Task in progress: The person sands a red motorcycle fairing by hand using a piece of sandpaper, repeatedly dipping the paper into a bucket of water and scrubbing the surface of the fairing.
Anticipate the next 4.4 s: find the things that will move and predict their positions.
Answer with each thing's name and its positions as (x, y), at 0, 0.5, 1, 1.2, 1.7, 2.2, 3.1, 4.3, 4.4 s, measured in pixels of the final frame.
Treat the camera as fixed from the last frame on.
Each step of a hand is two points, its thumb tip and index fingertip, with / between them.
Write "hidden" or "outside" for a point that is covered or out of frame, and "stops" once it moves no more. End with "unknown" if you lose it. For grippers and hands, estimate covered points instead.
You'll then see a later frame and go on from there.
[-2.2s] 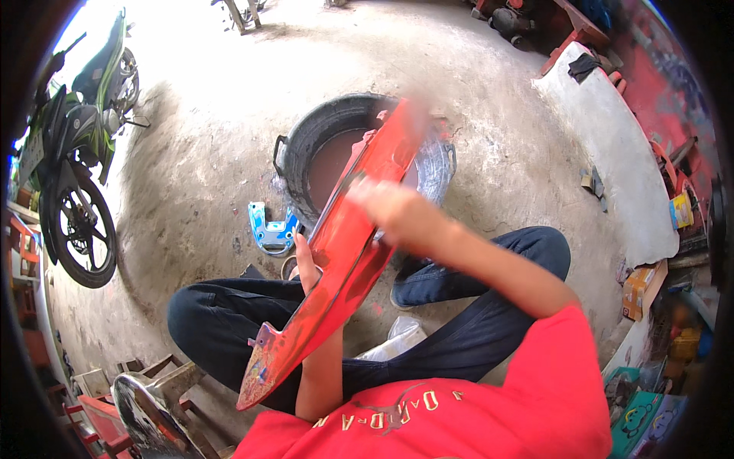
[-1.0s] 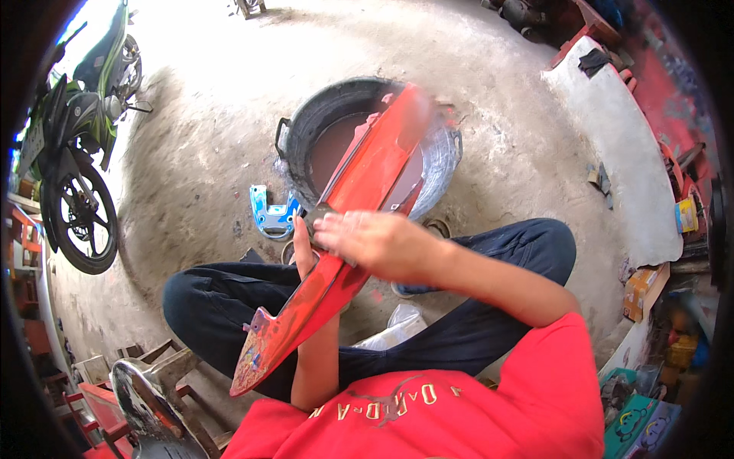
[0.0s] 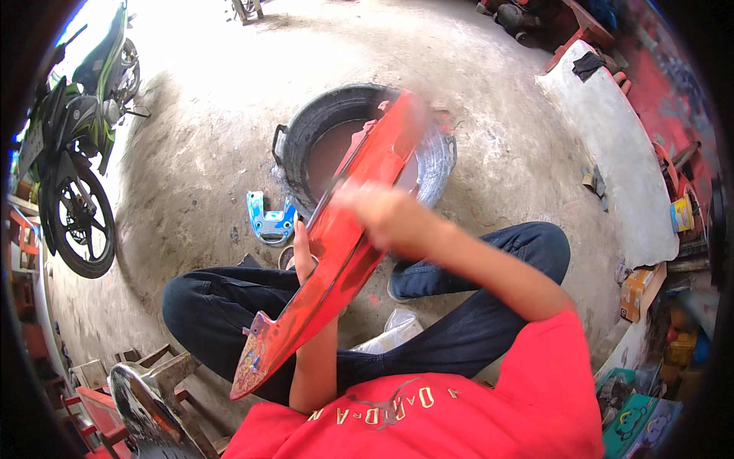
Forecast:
red motorcycle fairing: (337, 239) (337, 235) (342, 239) (334, 244) (340, 244) (340, 216) (338, 242) stops
piece of dark sandpaper: (341, 187) (334, 190) (380, 138) (317, 206) (379, 139) (317, 227) (369, 150) (327, 218) (341, 193)
left hand: (292, 226)/(340, 202) (292, 226)/(336, 202) (300, 229)/(348, 204) (281, 230)/(322, 200) (297, 227)/(347, 205) (282, 231)/(327, 207) (285, 227)/(337, 205) (266, 238)/(316, 204) (267, 238)/(321, 204)
right hand: (361, 218)/(341, 198) (362, 208)/(340, 192) (383, 171)/(366, 153) (354, 212)/(330, 196) (385, 179)/(371, 162) (356, 251)/(331, 231) (375, 192)/(359, 168) (363, 242)/(339, 220) (368, 227)/(347, 203)

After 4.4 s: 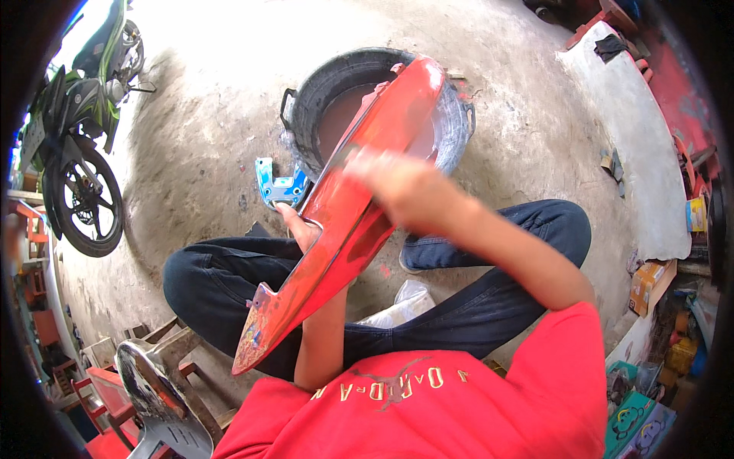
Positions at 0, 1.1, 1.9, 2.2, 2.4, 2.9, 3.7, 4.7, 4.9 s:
red motorcycle fairing: (342, 215) (342, 217) (341, 215) (339, 217) (336, 217) (325, 210) (329, 198) (334, 211) (335, 212)
piece of dark sandpaper: (347, 157) (366, 122) (353, 150) (372, 127) (355, 135) hidden hidden (354, 118) (371, 73)
left hand: (270, 207)/(327, 169) (280, 196)/(341, 174) (277, 200)/(331, 169) (276, 200)/(334, 171) (271, 201)/(326, 168) (277, 201)/(328, 167) (288, 198)/(322, 164) (291, 199)/(321, 170) (295, 200)/(325, 170)
right hand: (377, 193)/(353, 167) (378, 174)/(360, 145) (374, 187)/(358, 156) (382, 175)/(366, 145) (377, 173)/(363, 149) (429, 127)/(429, 126) (437, 87)/(438, 94) (374, 131)/(365, 110) (387, 117)/(381, 95)

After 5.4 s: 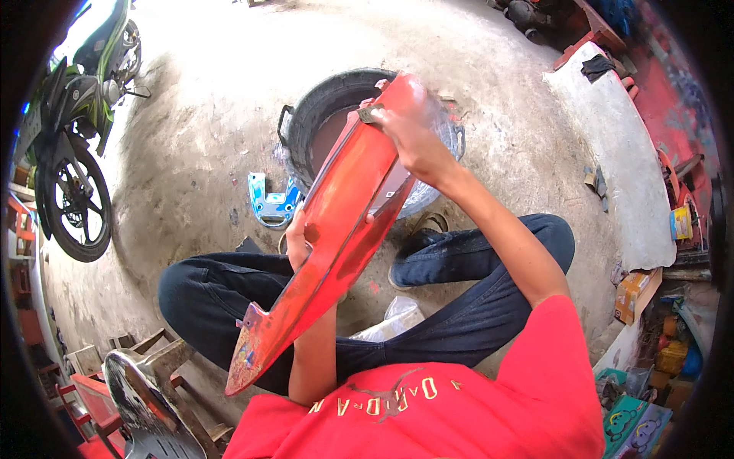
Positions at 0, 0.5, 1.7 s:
red motorcycle fairing: (335, 227) (328, 228) (327, 255)
piece of dark sandpaper: (369, 114) (326, 168) (316, 210)
left hand: (296, 216)/(329, 191) (283, 218)/(320, 192) (279, 224)/(301, 200)
right hand: (380, 150)/(361, 129) (353, 189)/(331, 164) (346, 239)/(322, 213)

